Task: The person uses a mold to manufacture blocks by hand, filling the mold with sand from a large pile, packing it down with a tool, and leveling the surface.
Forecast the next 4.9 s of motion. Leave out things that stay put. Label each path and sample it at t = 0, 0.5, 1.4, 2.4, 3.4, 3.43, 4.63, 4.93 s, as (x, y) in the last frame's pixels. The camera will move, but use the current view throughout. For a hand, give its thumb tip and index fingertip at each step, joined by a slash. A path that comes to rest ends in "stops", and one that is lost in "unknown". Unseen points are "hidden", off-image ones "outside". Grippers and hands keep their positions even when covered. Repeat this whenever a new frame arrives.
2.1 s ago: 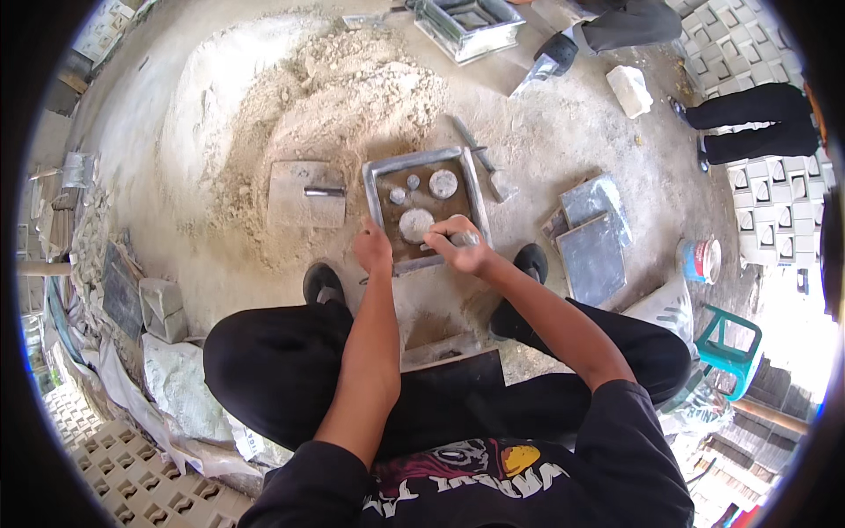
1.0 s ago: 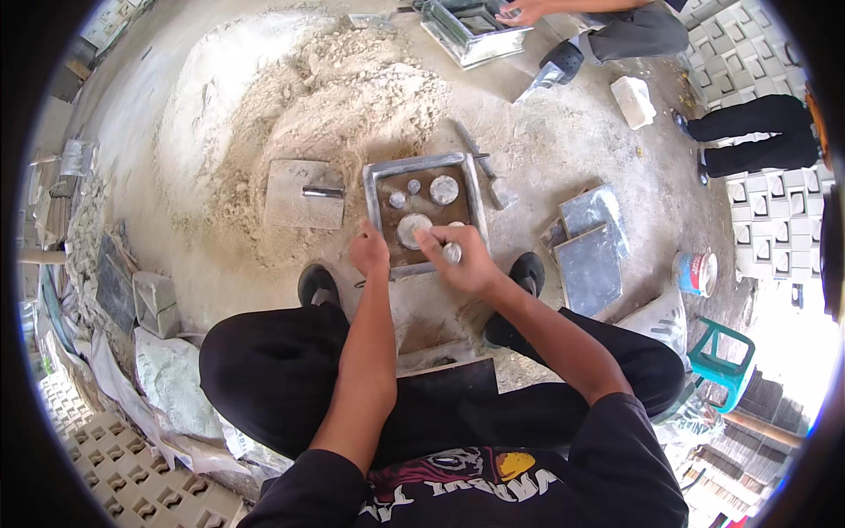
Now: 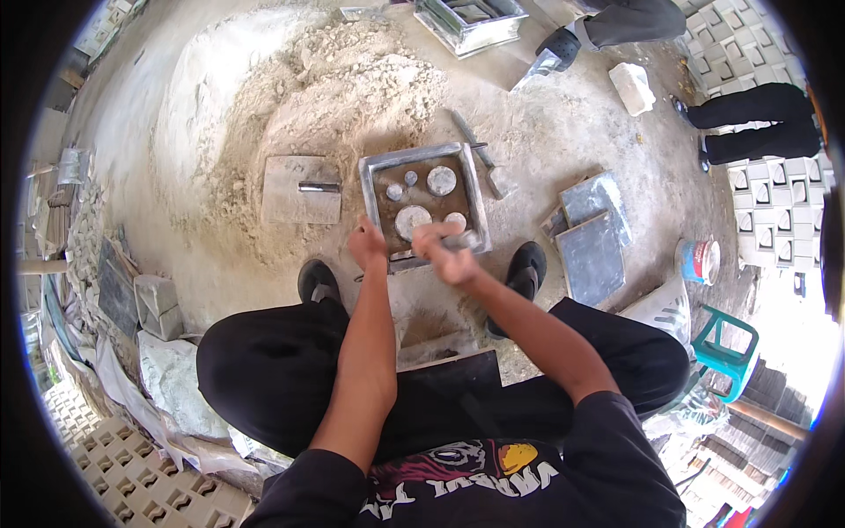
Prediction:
metal hammer-shaped tamping tool: (446, 247) (474, 238) (495, 230) (445, 245) (408, 257) (411, 251) (468, 240) (493, 237)
left hand: (362, 215)/(372, 231) (362, 216)/(370, 231) (364, 216)/(372, 233) (365, 217)/(373, 233) (358, 230)/(375, 234) stops
right hand: (425, 238)/(434, 258) (461, 224)/(474, 243) (482, 215)/(491, 234) (428, 233)/(446, 251) (390, 247)/(407, 264) (390, 244)/(406, 261) (459, 232)/(467, 245) (489, 223)/(490, 241)

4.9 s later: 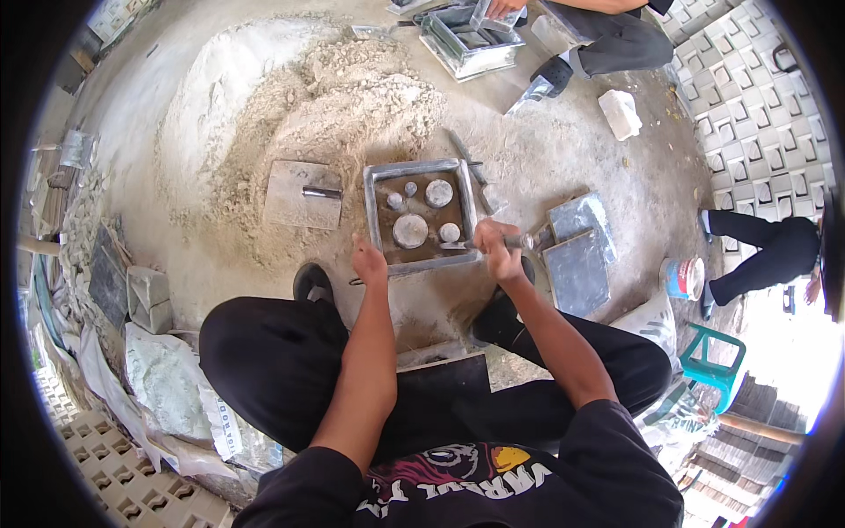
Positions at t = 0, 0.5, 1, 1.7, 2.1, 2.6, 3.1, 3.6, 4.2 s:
metal hammer-shaped tamping tool: (487, 243) (449, 250) (440, 247) (430, 251) (440, 261) (452, 260) (427, 247) (406, 229) (410, 202)
right hand: (484, 229)/(484, 247) (440, 241)/(446, 258) (426, 235)/(433, 251) (420, 236)/(432, 257) (428, 247)/(437, 266) (442, 243)/(448, 263) (416, 238)/(423, 250) (406, 198)/(410, 233) (410, 167)/(410, 202)

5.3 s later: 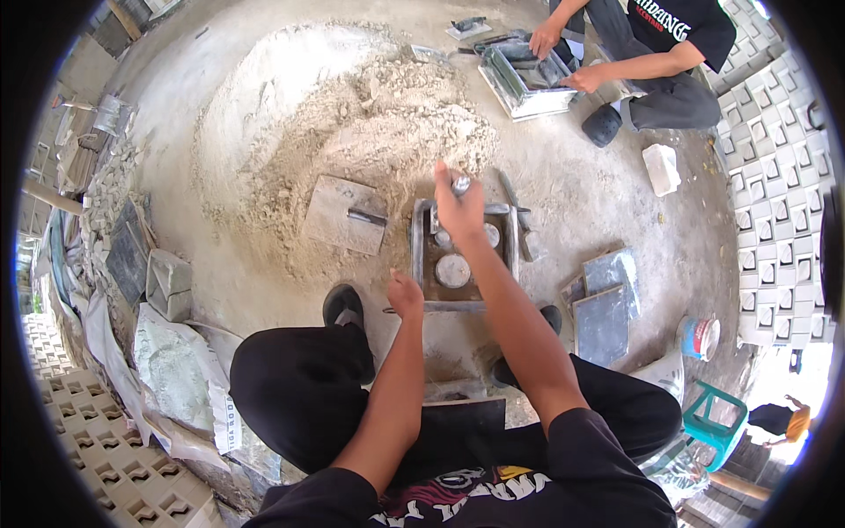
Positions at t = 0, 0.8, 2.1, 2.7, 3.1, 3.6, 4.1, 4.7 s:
metal hammer-shaped tamping tool: (449, 203) (454, 261) (453, 209) (456, 224) (465, 259) (463, 294) (463, 290) (469, 279)
right hand: (444, 162)/(447, 196) (457, 223)/(450, 254) (455, 163)/(450, 189) (452, 190)/(454, 216) (461, 223)/(466, 252) (468, 267)/(469, 295) (477, 258)/(474, 286) (480, 251)/(479, 281)

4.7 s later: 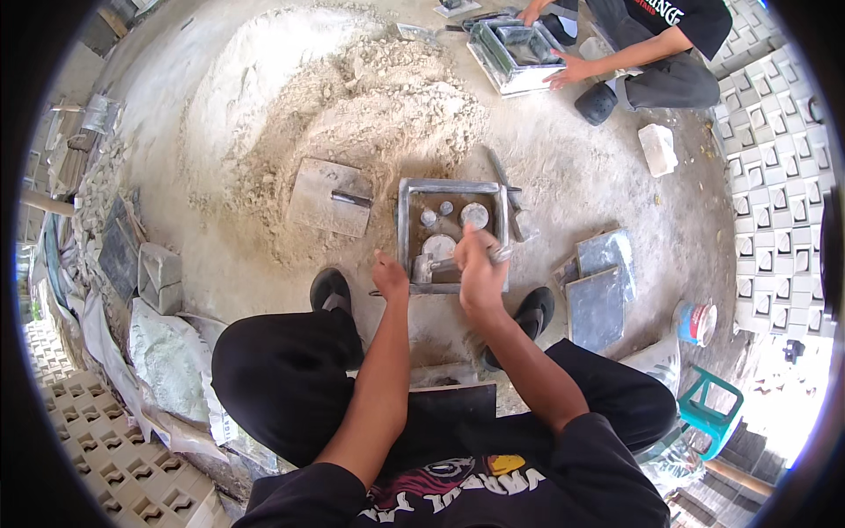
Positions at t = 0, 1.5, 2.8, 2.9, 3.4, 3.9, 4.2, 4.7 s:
metal hammer-shaped tamping tool: (459, 261) (458, 189) (422, 171) (432, 183) (436, 206) (440, 233) (437, 248) (441, 271)
right hand: (471, 232)/(471, 264) (466, 149)/(458, 179) (408, 132)/(415, 163) (419, 137)/(423, 167) (422, 170)/(431, 200) (431, 197)/(438, 228) (427, 228)/(437, 256) (433, 258)/(442, 286)

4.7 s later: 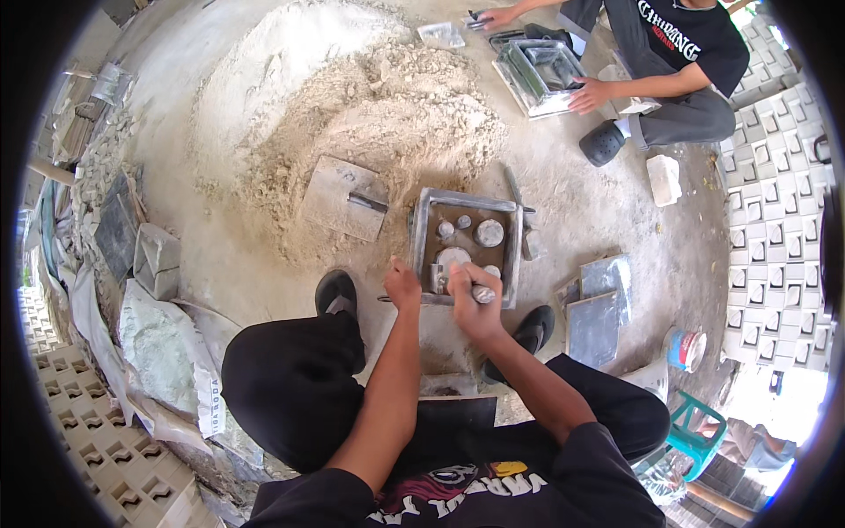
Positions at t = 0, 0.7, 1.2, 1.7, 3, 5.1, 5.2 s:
metal hammer-shaped tamping tool: (459, 285) (458, 268) (460, 237) (461, 224) (457, 221) (464, 202) (474, 206)
right hand: (453, 272)/(459, 300) (458, 243)/(460, 270) (465, 202)/(462, 232) (467, 185)/(465, 217) (453, 185)/(449, 214) (464, 178)/(464, 200) (463, 180)/(465, 202)

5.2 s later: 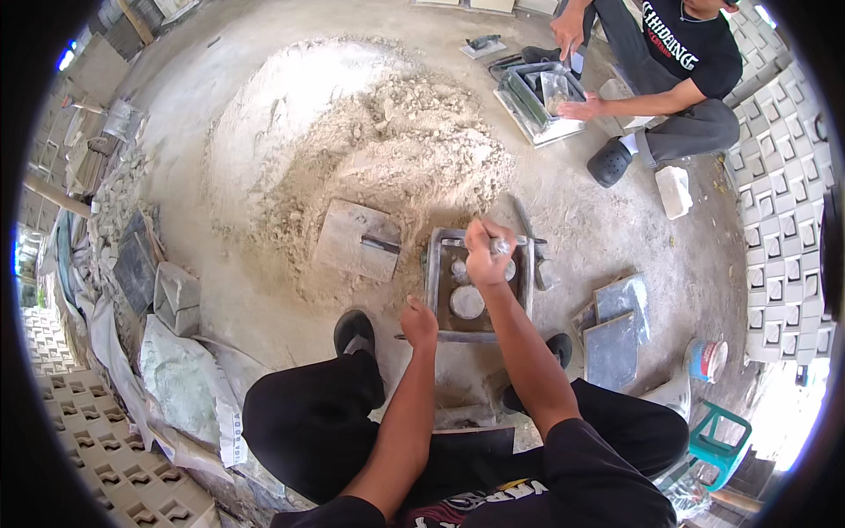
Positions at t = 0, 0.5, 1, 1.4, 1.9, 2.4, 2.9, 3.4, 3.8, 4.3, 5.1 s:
metal hammer-shaped tamping tool: (481, 246) (487, 240) (516, 239) (484, 222) (477, 224) (526, 233) (548, 238) (553, 245) (555, 256) (543, 274) (553, 245)
left hand: (411, 296)/(422, 309) (408, 292)/(418, 308) (440, 261)/(427, 240) stops
right hand: (467, 221)/(471, 242) (478, 210)/(481, 240) (515, 212)/(512, 241) (468, 194)/(471, 221) (462, 197)/(470, 225) (525, 211)/(523, 238) (557, 214)/(551, 243) (563, 215)/(551, 241) (580, 229)/(565, 249) (550, 252)/(544, 268) (558, 216)/(548, 247)

